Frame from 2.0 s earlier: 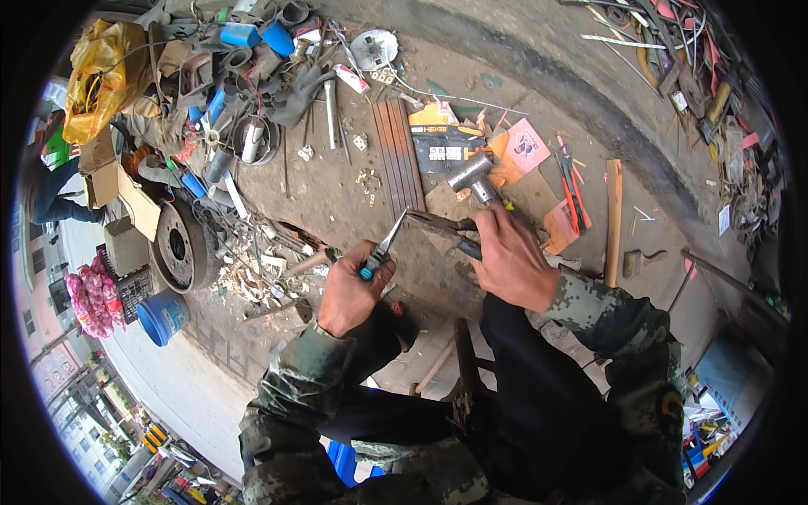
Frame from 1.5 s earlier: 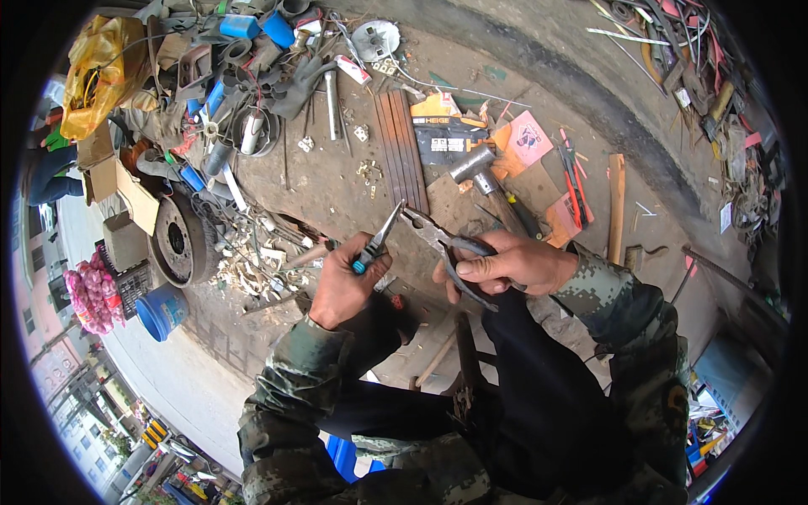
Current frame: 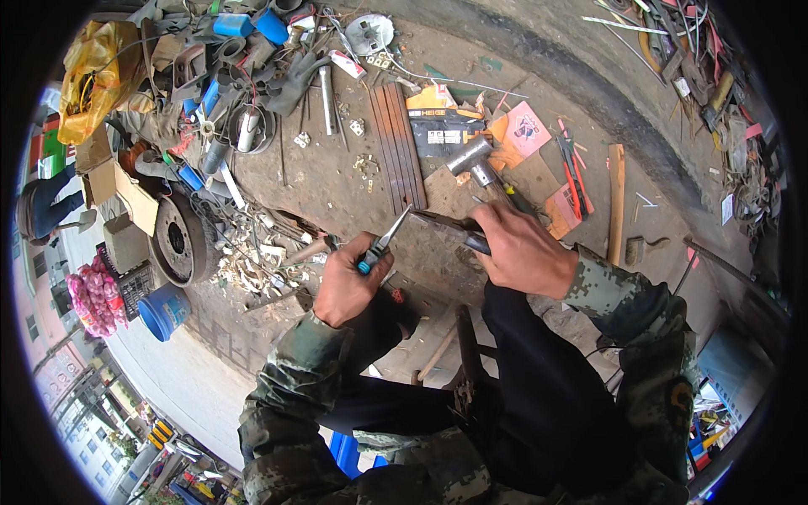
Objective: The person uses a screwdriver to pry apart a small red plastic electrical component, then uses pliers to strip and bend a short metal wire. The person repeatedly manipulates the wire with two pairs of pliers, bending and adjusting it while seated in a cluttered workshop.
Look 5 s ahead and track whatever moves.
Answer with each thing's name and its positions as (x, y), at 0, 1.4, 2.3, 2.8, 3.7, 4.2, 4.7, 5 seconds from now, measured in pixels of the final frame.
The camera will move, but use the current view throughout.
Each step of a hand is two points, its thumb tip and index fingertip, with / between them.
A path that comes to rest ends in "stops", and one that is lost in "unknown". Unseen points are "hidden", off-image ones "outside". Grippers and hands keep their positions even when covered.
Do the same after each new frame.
teal-handled needle-nose pliers: (377, 246) (372, 240) (376, 245) (392, 245) (397, 249) (361, 234) stops
dark-handled combination pliers: (458, 230) (448, 234) (442, 165) (433, 158) (433, 158) (427, 246) (414, 246) (419, 248)
short metal wire piece: (410, 206) (396, 194) (407, 202) (411, 195) (410, 195) (373, 181) (378, 189) (378, 191)
left hand: (391, 259)/(381, 260) (389, 256)/(381, 259) (392, 258)/(383, 259) (398, 260)/(405, 257) (402, 262)/(413, 262) (378, 243)/(377, 250) (382, 247)/(380, 254) (382, 250)/(381, 254)
right hand: (471, 243)/(478, 226) (448, 257)/(449, 255) (435, 216)/(426, 186) (414, 207)/(412, 173) (417, 207)/(408, 176) (429, 264)/(409, 271) (419, 267)/(395, 276) (425, 266)/(399, 277)

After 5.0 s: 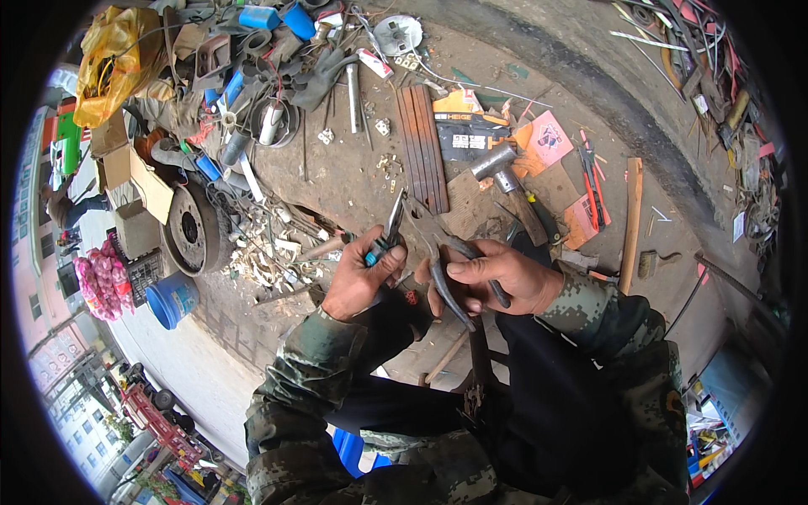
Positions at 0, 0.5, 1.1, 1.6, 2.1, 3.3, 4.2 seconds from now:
dark-handled combination pliers: (444, 250) (454, 249) (465, 215) (458, 237) (450, 241) (467, 248) (458, 238)
short metal wire piece: (405, 191) (413, 198) (419, 193) (402, 184) (405, 187) (427, 207) (407, 187)
right hand: (450, 268)/(423, 278) (456, 267)/(446, 282) (479, 234)/(487, 219) (455, 256)/(439, 252) (456, 262)/(442, 274) (465, 273)/(462, 276) (459, 246)/(446, 260)

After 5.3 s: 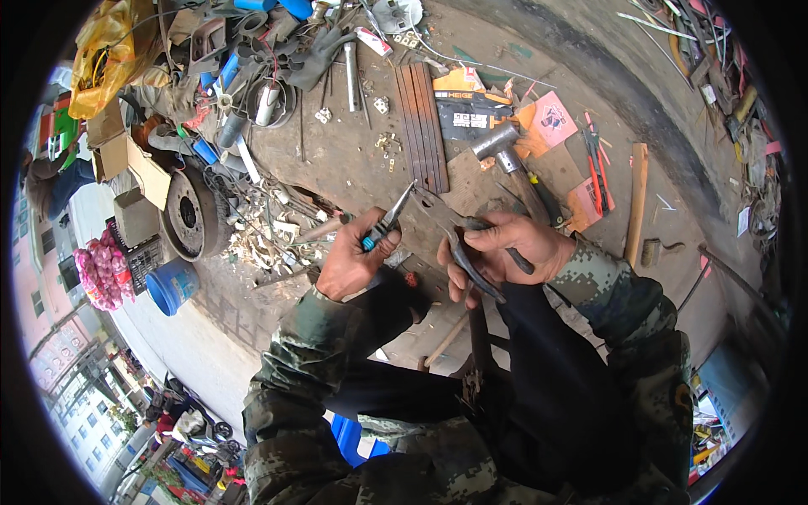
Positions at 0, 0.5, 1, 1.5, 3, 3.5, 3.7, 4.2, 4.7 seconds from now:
teal-handled needle-nose pliers: (383, 226) (391, 228) (387, 221) (390, 219) (399, 219) (400, 225) (402, 224) (401, 228) (378, 215)
dark-handled combination pliers: (460, 231) (465, 223) (465, 219) (461, 156) (434, 151) (432, 160) (434, 160) (433, 169) (465, 207)
short metal wire piece: (415, 182) (425, 189) (414, 175) (414, 170) (422, 177) (425, 178) (426, 179) (426, 183) (402, 164)
left hand: (401, 235)/(390, 238) (405, 238)/(392, 242) (403, 229)/(390, 238) (408, 225)/(396, 237) (407, 238)/(400, 224) (409, 243)/(402, 230) (414, 244)/(408, 230) (409, 246)/(405, 234) (393, 227)/(389, 227)
right hand: (465, 238)/(442, 261) (472, 238)/(477, 221) (460, 237)/(452, 242) (431, 193)/(443, 177) (431, 177)/(437, 152) (429, 180)/(433, 155) (434, 182)/(437, 156) (434, 187)/(436, 162) (460, 215)/(452, 226)

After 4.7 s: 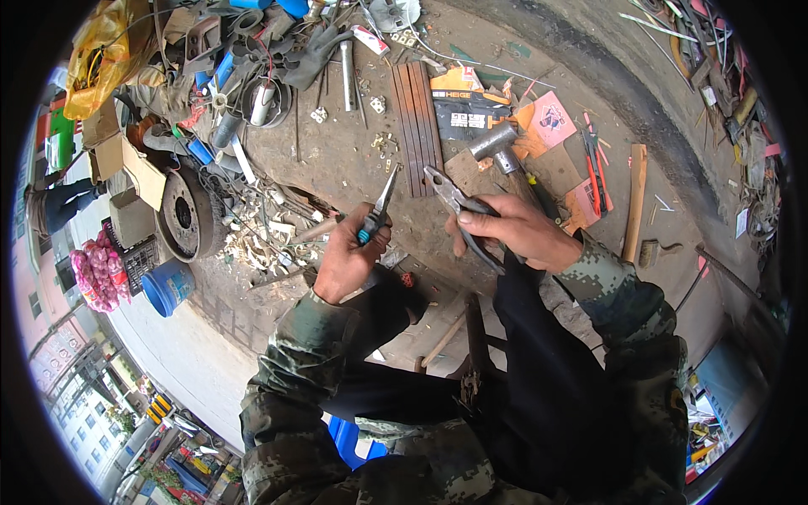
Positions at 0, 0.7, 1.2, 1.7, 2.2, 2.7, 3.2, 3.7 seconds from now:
teal-handled needle-nose pliers: (375, 217) (378, 225) (377, 229) (384, 233) (384, 229) (381, 230) (382, 232) (384, 237)
dark-handled combination pliers: (463, 210) (458, 231) (461, 237) (468, 219) (472, 230) (468, 234) stops
short metal wire piece: (399, 165) (407, 181) (411, 190) (421, 197) (418, 187) (414, 191) (418, 196) (421, 201)
left hand: (390, 229)/(386, 229) (401, 237)/(385, 241) (401, 239)/(385, 238) (399, 241)/(386, 240) (403, 236)/(389, 238) (399, 237)/(385, 239) (400, 240)/(386, 239) (399, 244)/(389, 241)
right hand: (459, 217)/(450, 229) (463, 240)/(445, 257) (469, 250)/(443, 269) (476, 235)/(480, 216) (469, 256)/(467, 253) (473, 244)/(456, 267) (477, 244)/(462, 272) (465, 262)/(464, 262)

